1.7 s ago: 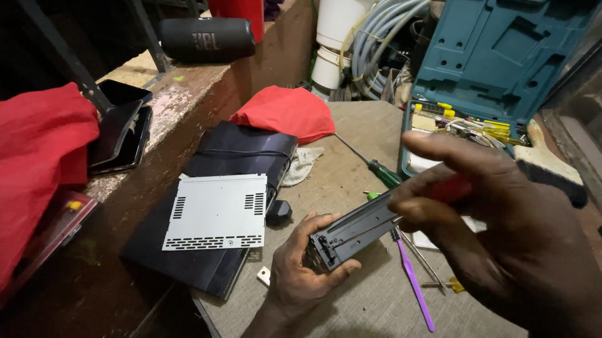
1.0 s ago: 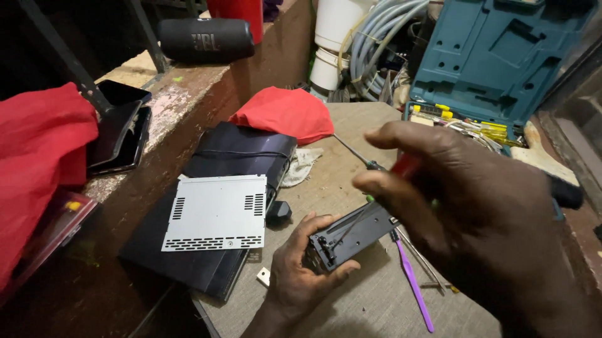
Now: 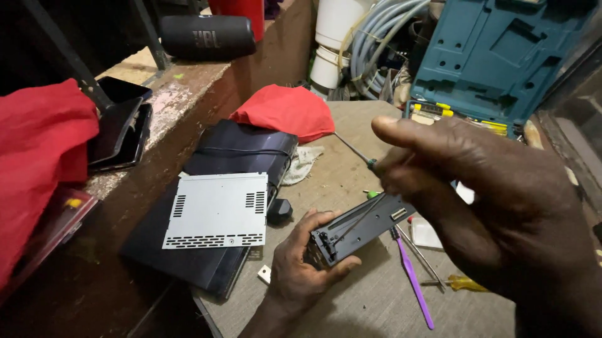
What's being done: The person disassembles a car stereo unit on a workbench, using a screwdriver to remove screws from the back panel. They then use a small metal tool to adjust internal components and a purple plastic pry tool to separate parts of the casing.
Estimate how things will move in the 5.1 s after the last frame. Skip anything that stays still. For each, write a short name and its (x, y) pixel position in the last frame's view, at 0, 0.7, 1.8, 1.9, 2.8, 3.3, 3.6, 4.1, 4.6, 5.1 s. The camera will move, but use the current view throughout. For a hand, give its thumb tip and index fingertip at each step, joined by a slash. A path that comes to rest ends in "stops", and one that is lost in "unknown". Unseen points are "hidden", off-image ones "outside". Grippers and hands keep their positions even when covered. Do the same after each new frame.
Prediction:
black car stereo unit: (359, 229) (360, 231) (359, 230) (362, 230) (360, 232) (360, 232) (367, 228) (368, 231) (360, 236) (367, 240)
long red-handled screwdriver: (388, 191) (400, 166) (394, 200) (416, 177) (421, 183) (435, 195) (438, 192) (448, 204) hidden hidden
left hand: (357, 263)/(332, 215) (360, 265)/(337, 216) (356, 264)/(328, 215) (360, 265)/(336, 215) (360, 267)/(334, 216) (360, 268)/(327, 217) (357, 264)/(330, 233) (356, 268)/(322, 227) (348, 279)/(313, 232) (329, 286)/(319, 244)
right hand: (396, 170)/(382, 126) (395, 186)/(388, 98) (390, 170)/(410, 169) (409, 189)/(400, 127) (385, 173)/(407, 154) (390, 171)/(425, 161) (438, 198)/(430, 133) (431, 199)/(453, 142) (356, 279)/(359, 265) (348, 282)/(354, 287)

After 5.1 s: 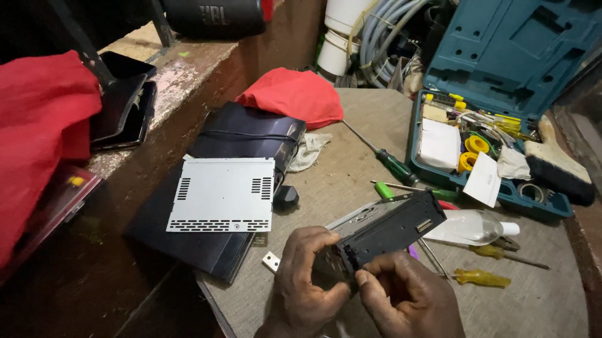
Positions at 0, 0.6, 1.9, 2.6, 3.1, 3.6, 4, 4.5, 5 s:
black car stereo unit: (384, 233) (393, 239) (391, 238) (390, 237) (358, 252) (348, 250) (347, 243) (353, 229) (361, 214)
long red-handled screwdriver: hidden hidden (443, 318) hidden hidden (447, 196) (389, 195) (338, 194) (329, 181)
left hand: (342, 278)/(334, 235) (352, 286)/(340, 247) (358, 283)/(336, 239) (361, 280)/(335, 241) (358, 287)/(336, 245) (351, 279)/(330, 239) (346, 274)/(326, 231) (343, 260)/(328, 219) (341, 251)/(321, 218)
right hand: (362, 275)/(367, 279) (364, 283)/(367, 290) (424, 319)/(418, 309) (371, 301)/(374, 301) (376, 247)/(374, 251) (339, 226)/(342, 239) (334, 218)/(339, 225) (335, 212)/(331, 215) (327, 207)/(329, 208)

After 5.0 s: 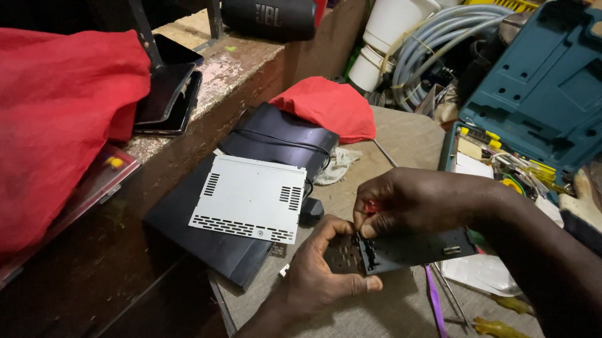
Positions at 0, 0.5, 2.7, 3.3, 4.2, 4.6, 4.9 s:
black car stereo unit: (403, 248) (399, 237) (405, 248) (422, 262) (436, 268) (439, 270) (446, 272)
long red-handled screwdriver: (373, 207) (372, 196) hidden outside outside outside outside
left hand: (378, 284)/(356, 243) (374, 268)/(355, 231) (400, 291)/(363, 256) (414, 320)/(399, 310) (430, 337)/(419, 308) outside/(420, 311) outside/(429, 315)
right hand: (366, 234)/(368, 234) (361, 222)/(356, 224) outside/(592, 259) outside outside outside outside

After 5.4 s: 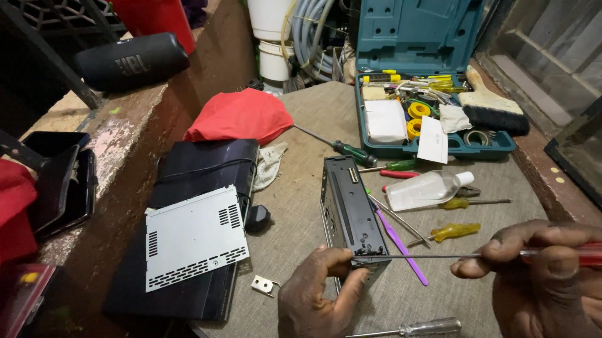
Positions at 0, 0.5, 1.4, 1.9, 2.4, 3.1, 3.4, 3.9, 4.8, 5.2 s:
long red-handled screwdriver: (523, 253) (524, 248) (527, 257) (525, 262) (522, 265) (528, 262) (527, 259) (524, 258) (527, 261) (523, 267)
right hand: (564, 256)/(549, 229) (569, 245)/(545, 219) (567, 252)/(548, 228) (563, 262)/(548, 237) (561, 267)/(545, 244) (575, 266)/(549, 236) (572, 259)/(545, 232) (567, 256)/(544, 230) (567, 262)/(547, 236) (571, 269)/(544, 240)

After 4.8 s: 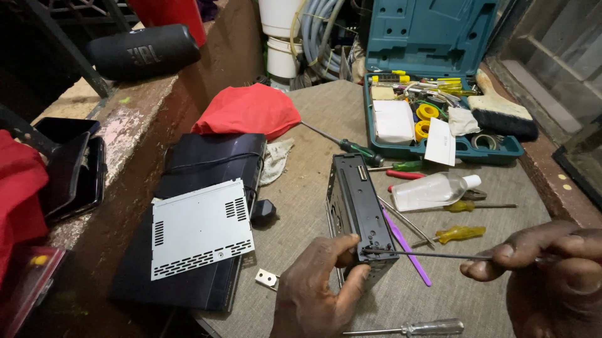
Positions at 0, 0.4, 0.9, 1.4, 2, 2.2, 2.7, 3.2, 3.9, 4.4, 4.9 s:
long red-handled screwdriver: (538, 260) (535, 265) (535, 265) (541, 262) (543, 256) (540, 255) (540, 254) (540, 252) (526, 237) (493, 210) (436, 208)
left hand: (365, 268)/(356, 237) (364, 270)/(359, 242) (364, 269)/(359, 243) (364, 270)/(358, 243) (363, 265)/(358, 243) (360, 264)/(359, 243) (353, 262)/(360, 246) (353, 259)/(361, 252) (354, 262)/(361, 257) (360, 265)/(365, 249) (357, 262)/(363, 247)
right hand: (580, 262)/(561, 236) (584, 268)/(557, 239) (581, 269)/(559, 240) (581, 265)/(564, 235) (582, 258)/(568, 230) (579, 256)/(565, 229) (546, 306)/(565, 231) (561, 290)/(565, 230) (561, 233)/(549, 207) (478, 211)/(551, 126) (405, 243)/(445, 151)

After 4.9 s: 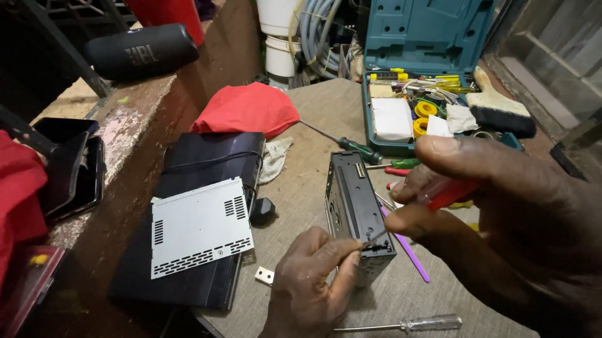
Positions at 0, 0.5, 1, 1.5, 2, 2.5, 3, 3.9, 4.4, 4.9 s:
black car stereo unit: (358, 214) (361, 215) (360, 215) (356, 216) (354, 215) (348, 215) (345, 213) (348, 210) (369, 213) (385, 222)
long red-handled screwdriver: (429, 199) (427, 186) (424, 188) (420, 190) (407, 186) (409, 174) (404, 169) (464, 173) (542, 188) (564, 242)
left hand: (354, 256)/(360, 241) (358, 251)/(361, 242) (355, 253)/(360, 248) (350, 255)/(357, 253) (342, 253)/(357, 245) (345, 266)/(345, 238) (350, 271)/(345, 264) (369, 265)/(357, 253) (389, 269)/(389, 258) (405, 281)/(414, 285)
right hand: (400, 235)/(437, 142) (395, 219)/(427, 129) (394, 217)/(419, 129) (393, 219)/(421, 138) (383, 213)/(404, 131) (389, 195)/(412, 115) (389, 182)/(408, 102) (476, 159)/(479, 143) (575, 159)/(554, 163) (589, 219)/outside

